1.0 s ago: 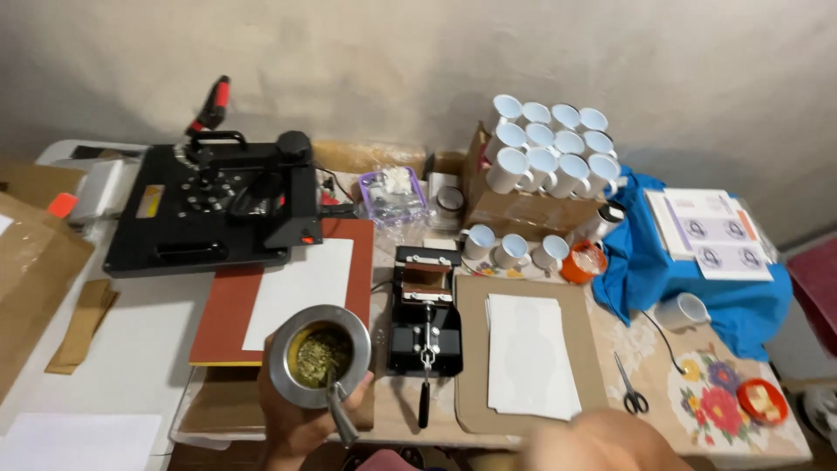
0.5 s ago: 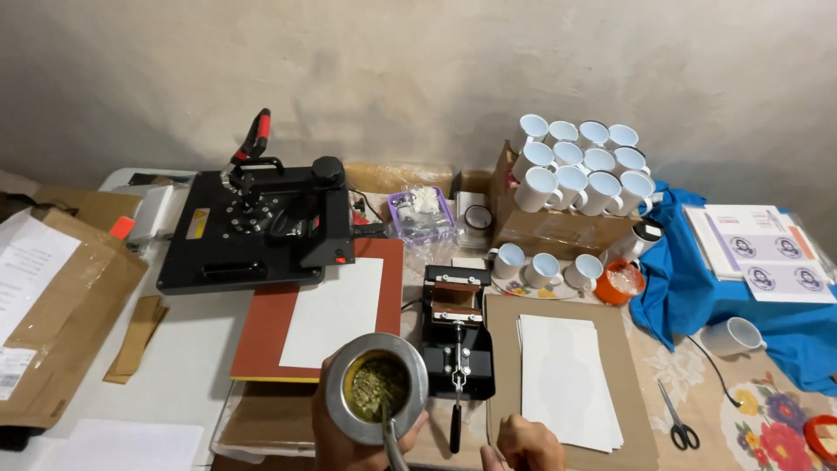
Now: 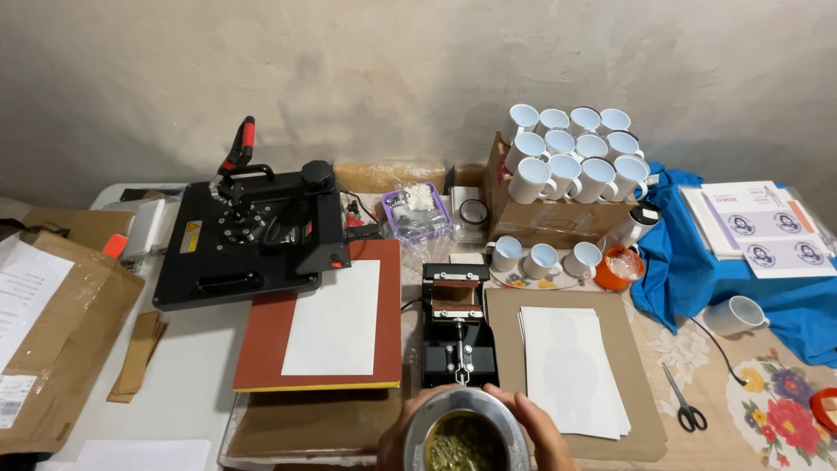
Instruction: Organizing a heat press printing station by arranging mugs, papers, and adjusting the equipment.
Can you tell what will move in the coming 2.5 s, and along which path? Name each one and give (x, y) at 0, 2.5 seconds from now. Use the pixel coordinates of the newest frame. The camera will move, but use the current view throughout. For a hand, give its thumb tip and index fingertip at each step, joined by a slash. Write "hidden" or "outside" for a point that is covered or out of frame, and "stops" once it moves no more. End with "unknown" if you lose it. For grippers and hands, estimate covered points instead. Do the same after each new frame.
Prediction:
metal mate cup with straw: (466, 437) (534, 462)
left hand: (462, 440)/(452, 390) (511, 467)/(515, 422)
right hand: outside/(522, 393) outside/(545, 436)

